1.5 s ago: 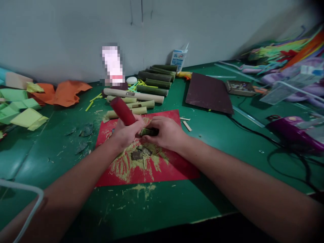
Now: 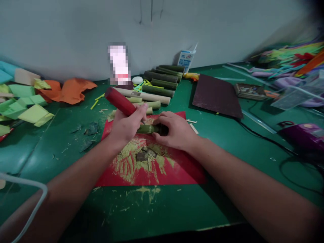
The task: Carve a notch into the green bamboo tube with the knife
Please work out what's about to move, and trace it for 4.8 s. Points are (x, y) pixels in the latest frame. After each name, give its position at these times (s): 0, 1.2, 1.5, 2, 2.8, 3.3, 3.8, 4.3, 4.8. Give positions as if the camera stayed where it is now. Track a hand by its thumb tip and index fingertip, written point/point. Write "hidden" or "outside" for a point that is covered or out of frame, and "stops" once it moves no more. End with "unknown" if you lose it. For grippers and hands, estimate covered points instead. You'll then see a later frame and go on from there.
red-handled carving knife: (126, 107) (138, 114) (139, 115) (141, 117) (145, 118) (157, 117) (164, 117) (160, 110) (160, 106)
green bamboo tube: (147, 129) (150, 130) (151, 131) (154, 130) (157, 127) (145, 131) (144, 132) (144, 132) (146, 129)
left hand: (149, 102)/(144, 119) (157, 110)/(152, 125) (158, 112)/(150, 126) (153, 116)/(149, 126) (155, 118)/(154, 116) (147, 126)/(143, 125) unknown
right hand: (155, 134)/(155, 129) (156, 135)/(152, 130) (155, 135)/(150, 129) (153, 133)/(151, 130) (150, 128)/(150, 126) (150, 128)/(148, 124) (143, 121)/(150, 125) (145, 119)/(152, 122) (145, 111)/(153, 117)

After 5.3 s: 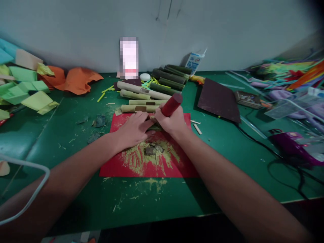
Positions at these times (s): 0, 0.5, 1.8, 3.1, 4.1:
red-handled carving knife: (169, 108) (170, 111) (172, 109) (175, 107) (180, 112)
left hand: (153, 130)/(154, 123) (153, 130)/(154, 124) (154, 128)/(152, 124) (151, 133)/(152, 128) (156, 135)/(156, 130)

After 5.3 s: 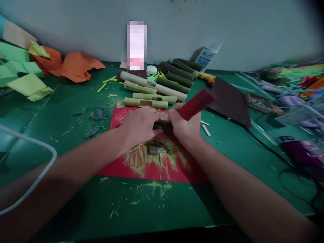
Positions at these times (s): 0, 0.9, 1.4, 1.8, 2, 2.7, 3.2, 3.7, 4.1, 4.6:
red-handled carving knife: (189, 109) (186, 108) (192, 106) (187, 106) (188, 103) (186, 105) (183, 104) (188, 101) (184, 101) (189, 101)
right hand: (169, 110)/(174, 117) (167, 109)/(172, 114) stops

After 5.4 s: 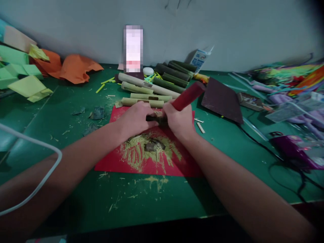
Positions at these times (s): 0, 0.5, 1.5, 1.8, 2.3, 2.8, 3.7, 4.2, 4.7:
red-handled carving knife: (183, 101) (178, 100) (181, 102) (182, 104) (184, 105) (179, 104) (180, 102) (199, 99) (191, 104)
green bamboo tube: (153, 119) (153, 119) (154, 124) (155, 125) (155, 126) (154, 123) (153, 120) (155, 122) (155, 122)
right hand: (164, 107)/(169, 112) (162, 106)/(168, 111) (164, 108)/(168, 113) (164, 109)/(167, 115) (164, 108)/(168, 116) (161, 109)/(165, 114) (163, 105)/(167, 111) (176, 104)/(175, 110) (172, 106)/(176, 114)

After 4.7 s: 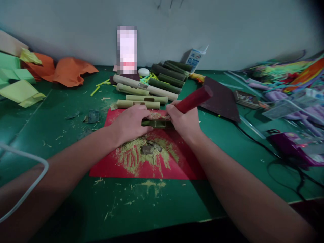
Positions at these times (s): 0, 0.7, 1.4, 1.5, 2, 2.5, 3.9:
red-handled carving knife: (187, 104) (186, 104) (180, 103) (184, 99) (188, 102) (180, 106) (188, 101)

